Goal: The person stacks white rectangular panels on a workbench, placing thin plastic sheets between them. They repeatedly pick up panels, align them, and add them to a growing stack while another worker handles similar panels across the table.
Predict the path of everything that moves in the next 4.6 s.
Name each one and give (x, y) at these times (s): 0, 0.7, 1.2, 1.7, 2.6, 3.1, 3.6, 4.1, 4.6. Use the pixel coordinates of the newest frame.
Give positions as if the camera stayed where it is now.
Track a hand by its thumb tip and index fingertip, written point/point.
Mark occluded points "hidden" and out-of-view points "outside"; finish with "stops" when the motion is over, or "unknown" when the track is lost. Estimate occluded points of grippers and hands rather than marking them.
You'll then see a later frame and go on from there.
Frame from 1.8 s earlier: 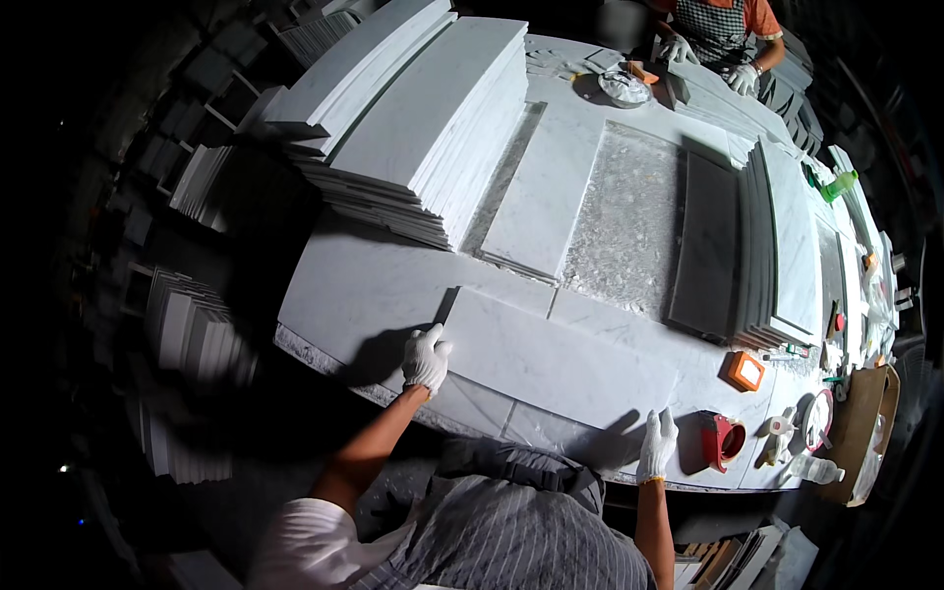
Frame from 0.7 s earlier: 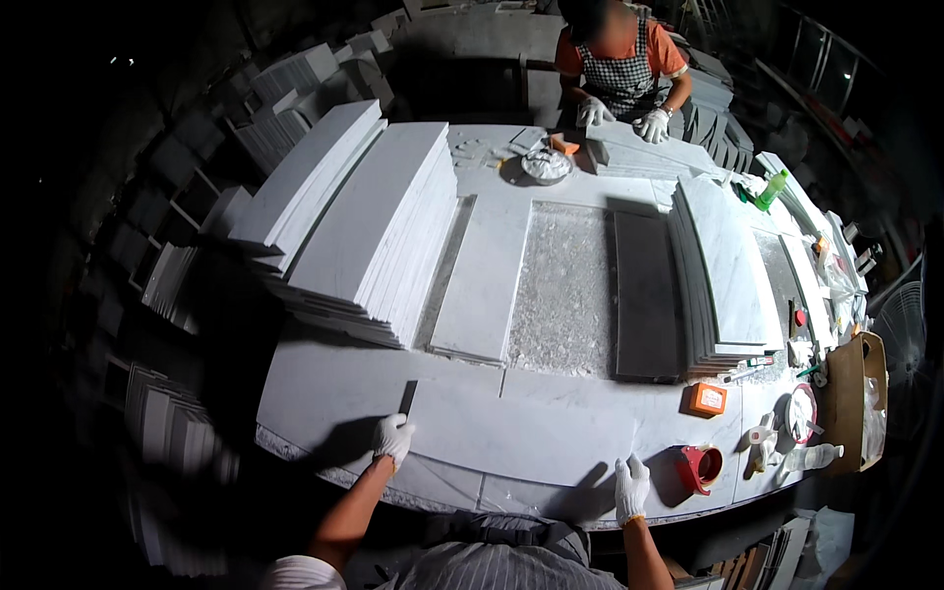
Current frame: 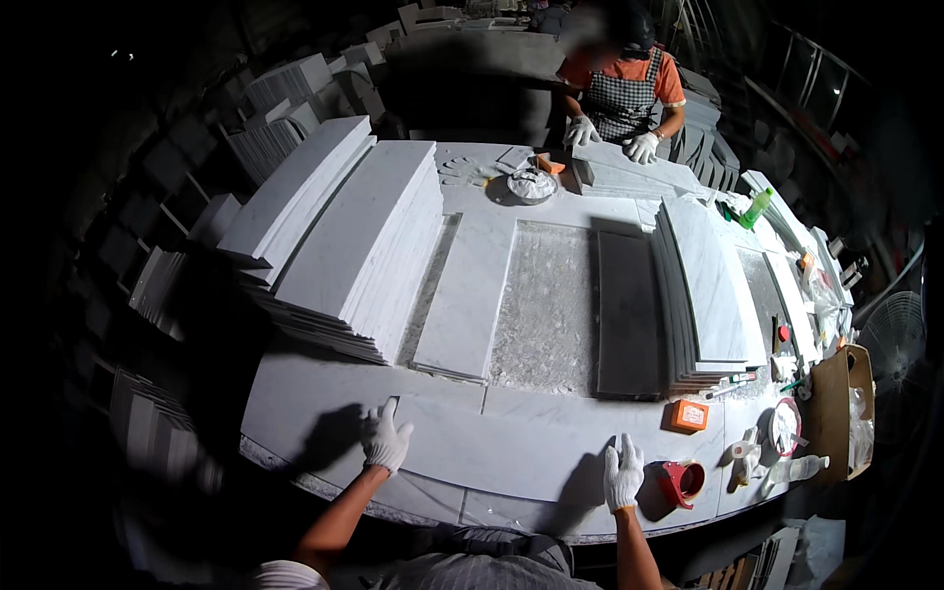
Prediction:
left hand: (409, 426)/(392, 404) (485, 321)/(478, 298) (483, 307)/(478, 291) (482, 306)/(478, 292) (480, 307)/(478, 292) (477, 306)/(472, 296) (463, 300)/(459, 286) (464, 303)/(462, 290) (458, 299)/(448, 291)
right hand: (612, 451)/(626, 438) (628, 442)/(627, 426) (630, 446)/(629, 428) (627, 446)/(628, 429) (626, 445)/(626, 428) (620, 433)/(617, 438) (611, 442)/(617, 424) stops

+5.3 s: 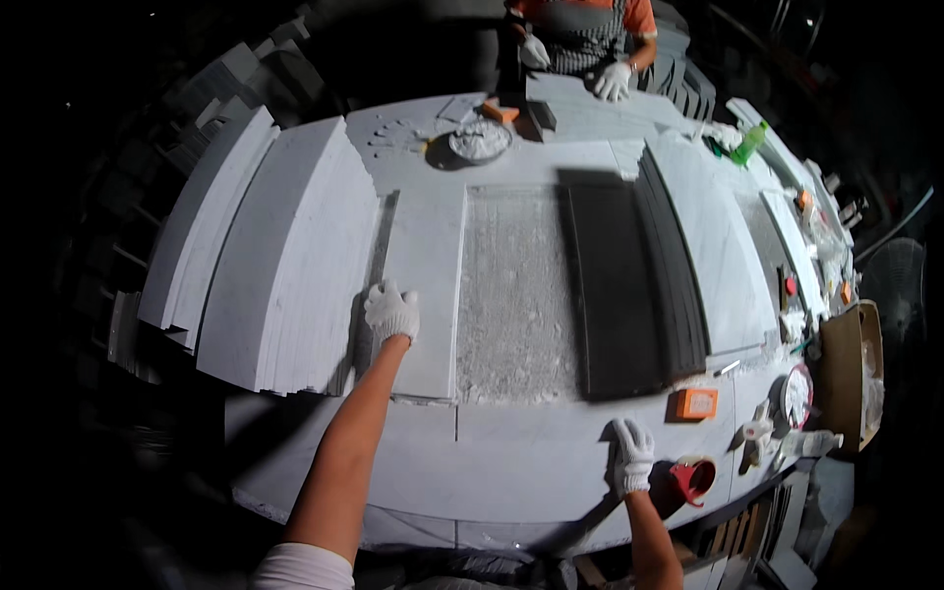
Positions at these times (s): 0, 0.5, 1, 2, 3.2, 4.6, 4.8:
white marble panel: (425, 288) (425, 288) (425, 288) (427, 273) (405, 267) (373, 268) (377, 268)
left hand: (409, 293)/(391, 285) (409, 295)/(390, 286) (420, 298)/(397, 291) (469, 318)/(435, 286) (417, 297)/(399, 251) (375, 280)/(362, 269) (374, 281)/(363, 272)

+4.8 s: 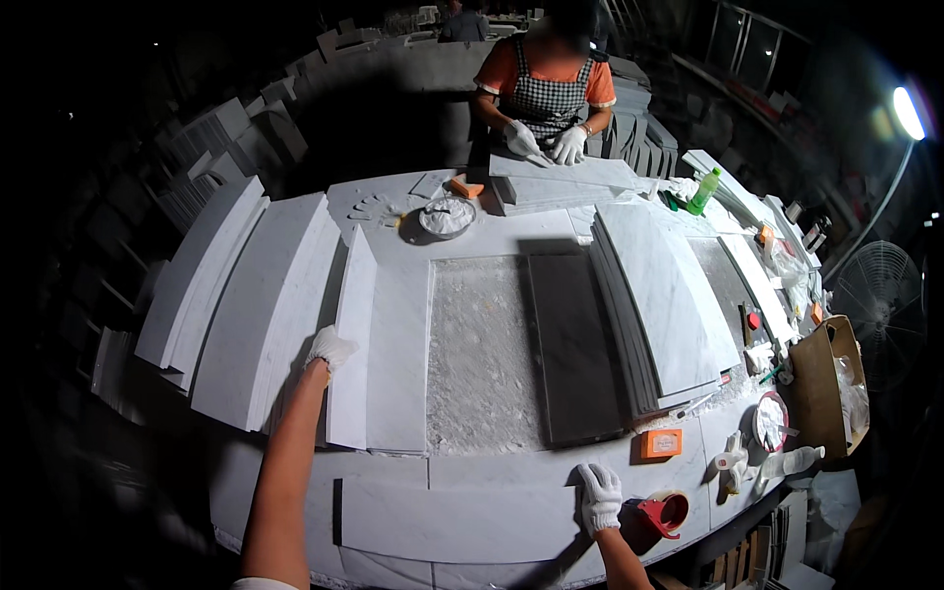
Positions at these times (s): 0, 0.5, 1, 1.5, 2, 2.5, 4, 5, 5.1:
white marble panel: (354, 333) (347, 336) (401, 379) (453, 540) (460, 556) (450, 531) (455, 526) stops
left hand: (351, 346)/(341, 337) (346, 346)/(336, 335) (382, 417)/(377, 398) (402, 567)/(431, 549) (432, 580)/(448, 572) (433, 558)/(453, 551) (351, 519)/(323, 497) (365, 508)/(337, 490) (365, 510)/(337, 491)
right hand: (582, 486)/(581, 468) (579, 484)/(579, 468) (584, 481)/(580, 466) (617, 509)/(569, 518) (586, 554)/(574, 540) (574, 528)/(570, 508) (592, 523)/(602, 509) (574, 514)/(585, 504) (574, 514)/(585, 502)

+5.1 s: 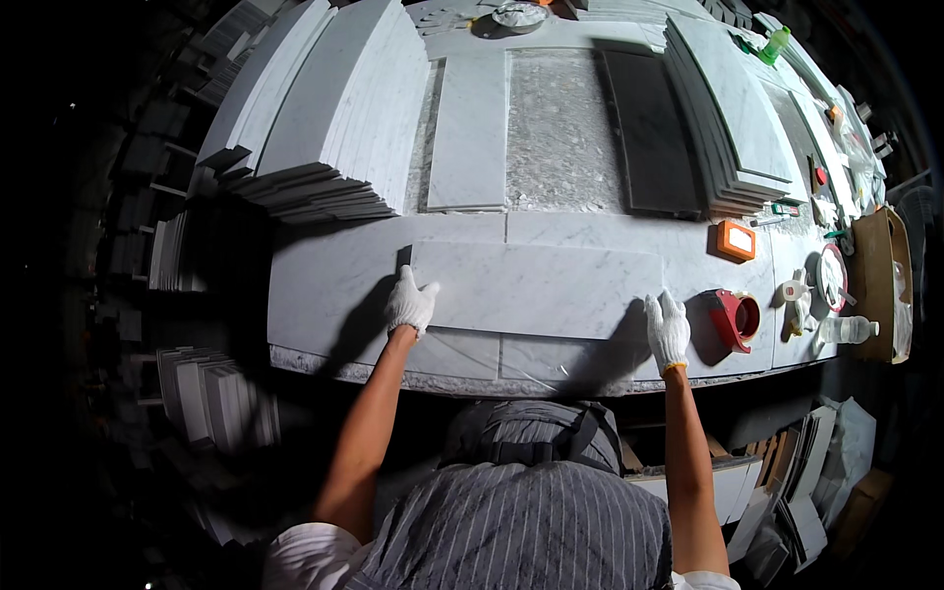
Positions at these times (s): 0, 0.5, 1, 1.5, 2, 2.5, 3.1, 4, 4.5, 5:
clear plastic sheet: (527, 364) (527, 364) (522, 380) (528, 273) (528, 256) (538, 256) (550, 243) (554, 241) (560, 278) (554, 311)
left hand: (435, 285)/(406, 270) (434, 355)/(399, 332) (421, 345)/(428, 348) (401, 227)/(419, 222) (501, 336)/(503, 310) (467, 269)/(460, 240) (465, 266)/(458, 240) (461, 267)/(454, 242) stops
right hand: (651, 300)/(662, 293) (630, 373)/(660, 356) (627, 372)/(617, 376) (674, 261)/(664, 257) (561, 347)/(556, 319) (642, 268)/(678, 254) (640, 255)/(649, 256) (664, 256)/(663, 262) (672, 291)/(672, 295) (646, 309)/(658, 299)

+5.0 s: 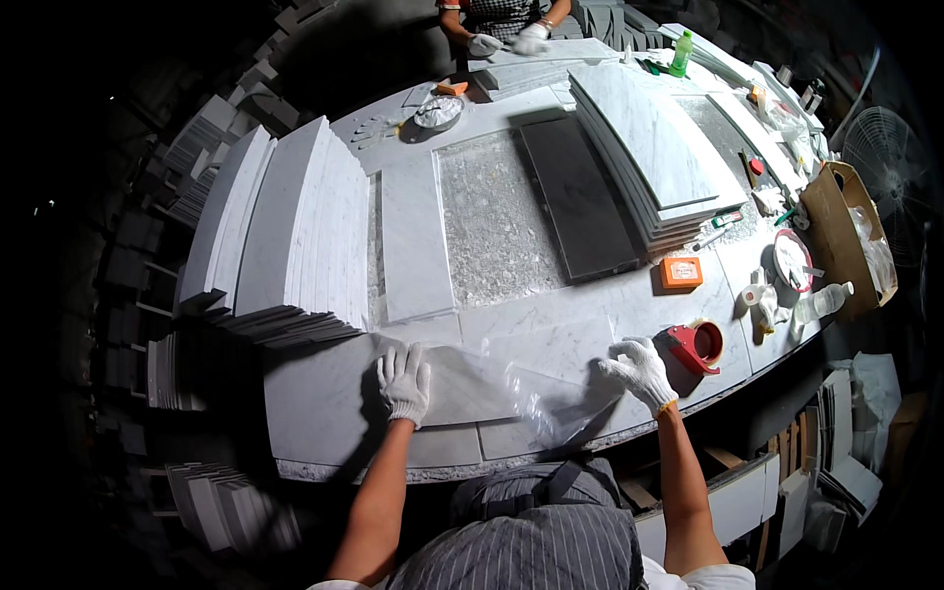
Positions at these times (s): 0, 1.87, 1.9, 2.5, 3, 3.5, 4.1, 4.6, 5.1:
clear plastic sheet: (519, 391) (487, 334) (489, 329) (489, 330) (488, 345) (492, 344) (494, 342) (494, 346) (498, 353)
left hand: (426, 367)/(417, 347) (410, 358)/(396, 347) (410, 357)/(396, 348) (401, 343)/(396, 352) (402, 357)/(397, 369) (444, 338)/(440, 320) (471, 336)/(460, 314) (432, 350)/(428, 347) (417, 278)/(388, 270)
right hand: (603, 369)/(615, 354) (597, 302)/(603, 310) (598, 302)/(604, 310) (600, 298)/(611, 308) (604, 307)/(616, 322) (604, 305)/(615, 320) (605, 307)/(617, 322) stops

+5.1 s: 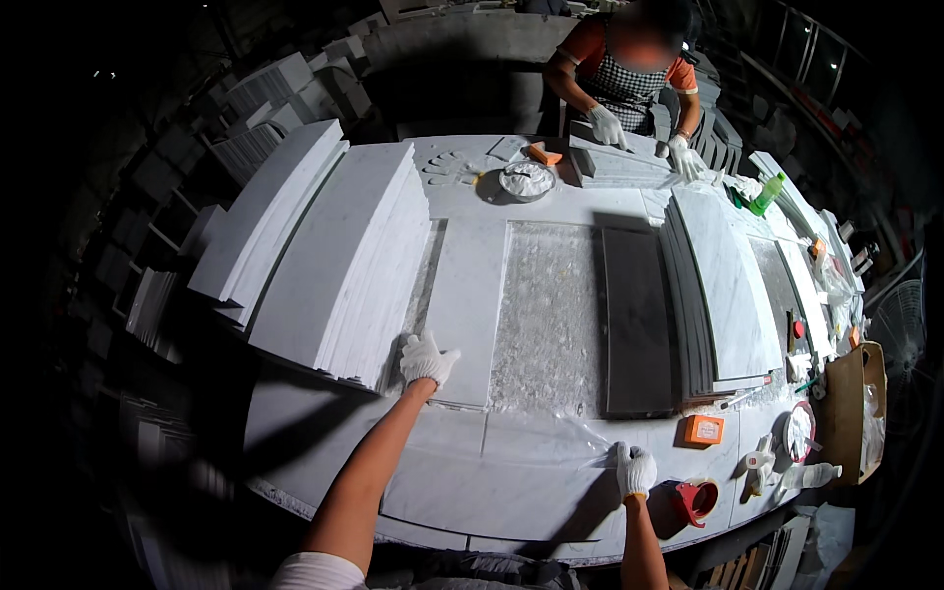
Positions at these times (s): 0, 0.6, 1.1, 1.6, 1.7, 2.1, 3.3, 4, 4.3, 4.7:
white marble panel: (465, 307) (465, 307) (463, 310) (461, 308) (463, 308) (461, 311) (490, 297) (616, 433) (557, 533) (540, 516)
clear plastic sheet: (506, 448) (506, 451) (506, 457) (505, 456) (507, 457) (505, 453) (505, 452) (526, 446) (508, 439) (507, 433)
left hand: (452, 354)/(425, 334) (450, 330)/(419, 325) (446, 332)/(413, 327) (450, 329)/(418, 326) (450, 329)/(418, 323) (440, 332)/(415, 331) (492, 290)/(475, 286) (493, 470)/(499, 441) (469, 530)/(501, 517) (491, 529)/(506, 518)

